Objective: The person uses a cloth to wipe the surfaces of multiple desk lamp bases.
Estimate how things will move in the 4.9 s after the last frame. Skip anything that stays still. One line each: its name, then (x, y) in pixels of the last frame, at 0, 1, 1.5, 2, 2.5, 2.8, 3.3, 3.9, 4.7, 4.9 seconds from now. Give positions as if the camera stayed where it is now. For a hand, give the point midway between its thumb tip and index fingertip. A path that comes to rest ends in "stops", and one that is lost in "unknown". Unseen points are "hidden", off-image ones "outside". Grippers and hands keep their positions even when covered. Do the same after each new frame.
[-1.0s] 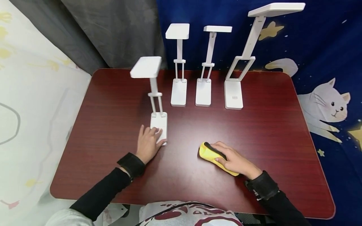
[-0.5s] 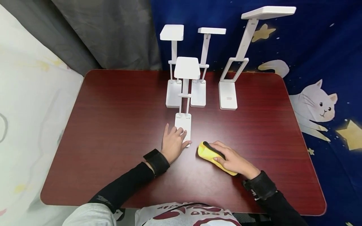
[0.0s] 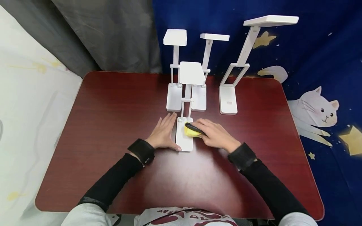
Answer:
yellow cloth with black trim: (199, 131) (198, 150) (192, 129) (193, 138) (201, 148) (210, 124) (206, 132) (209, 134) (205, 144) (205, 154)
right hand: (199, 130) (194, 150) (190, 129) (187, 140) (199, 145) (209, 120) (202, 131) (208, 131) (201, 145) (203, 155)

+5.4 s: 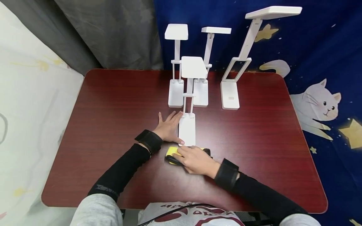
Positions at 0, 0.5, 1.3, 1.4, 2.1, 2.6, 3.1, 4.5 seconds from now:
yellow cloth with black trim: (185, 156) (201, 153) (194, 152) (201, 153) (199, 124) (174, 123) (163, 126) (165, 125)
right hand: (181, 158) (197, 156) (191, 154) (197, 155) (197, 124) (183, 128) (186, 131) (186, 132)

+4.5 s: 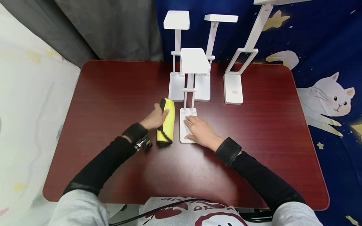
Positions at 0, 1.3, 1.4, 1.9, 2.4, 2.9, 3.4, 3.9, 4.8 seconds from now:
yellow cloth with black trim: (166, 122) (165, 127) (166, 122) (171, 141) (178, 131) (187, 119) (198, 119) (195, 119) (203, 146)
left hand: (167, 110) (167, 113) (169, 109) (175, 127) unknown
right hand: (187, 129) (187, 129) (186, 129) (187, 129) (186, 127) (185, 117) (197, 115) (189, 119) (199, 140)

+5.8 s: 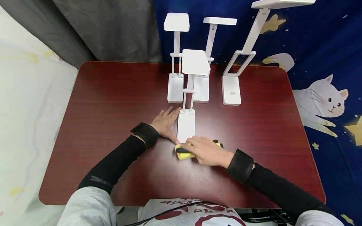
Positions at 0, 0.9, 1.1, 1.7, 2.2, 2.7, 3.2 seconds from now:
white folding desk lamp: (189, 91) (189, 91) (189, 91) (189, 92) (163, 97) (143, 71) (147, 56)
yellow cloth with black trim: (199, 133) (198, 145) (203, 149) (232, 143) (225, 142) (223, 143) (225, 147)

